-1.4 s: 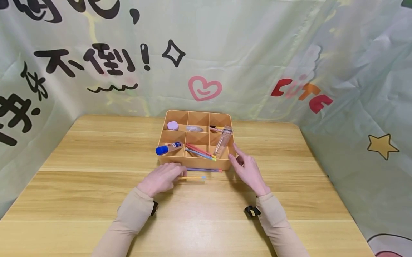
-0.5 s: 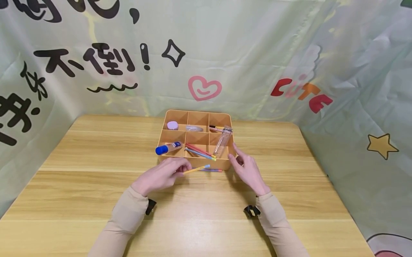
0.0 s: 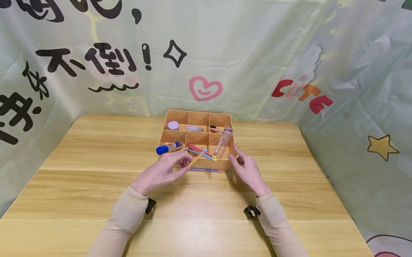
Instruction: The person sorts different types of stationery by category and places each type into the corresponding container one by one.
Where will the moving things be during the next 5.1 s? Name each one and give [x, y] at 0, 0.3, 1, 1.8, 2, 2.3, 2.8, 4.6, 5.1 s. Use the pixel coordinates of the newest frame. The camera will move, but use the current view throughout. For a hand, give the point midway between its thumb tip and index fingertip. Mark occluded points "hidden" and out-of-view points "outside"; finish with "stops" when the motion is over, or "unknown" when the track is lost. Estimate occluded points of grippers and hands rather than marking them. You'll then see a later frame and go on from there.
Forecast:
yellow pencil with blue eraser: [195, 160] [192, 154] [186, 152] [193, 159] [193, 158] [191, 154] [192, 157] [201, 154] [201, 154]
left hand: [194, 167] [193, 162] [194, 157] [196, 160] stops

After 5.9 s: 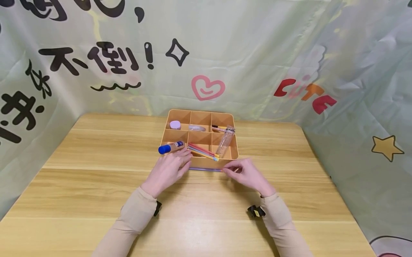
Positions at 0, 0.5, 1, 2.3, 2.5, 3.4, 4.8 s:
left hand: [195, 159] [171, 139] [161, 138] [163, 140] stops
right hand: [227, 172] [218, 175] [215, 175] [217, 181] [218, 182] [217, 181] [216, 167]

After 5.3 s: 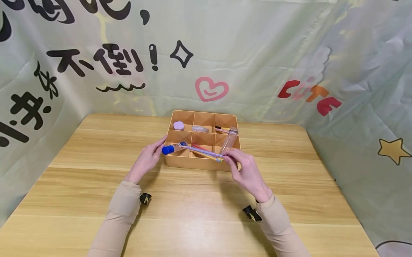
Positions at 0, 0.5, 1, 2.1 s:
purple pencil: [206, 152] [215, 146] [218, 147] hidden

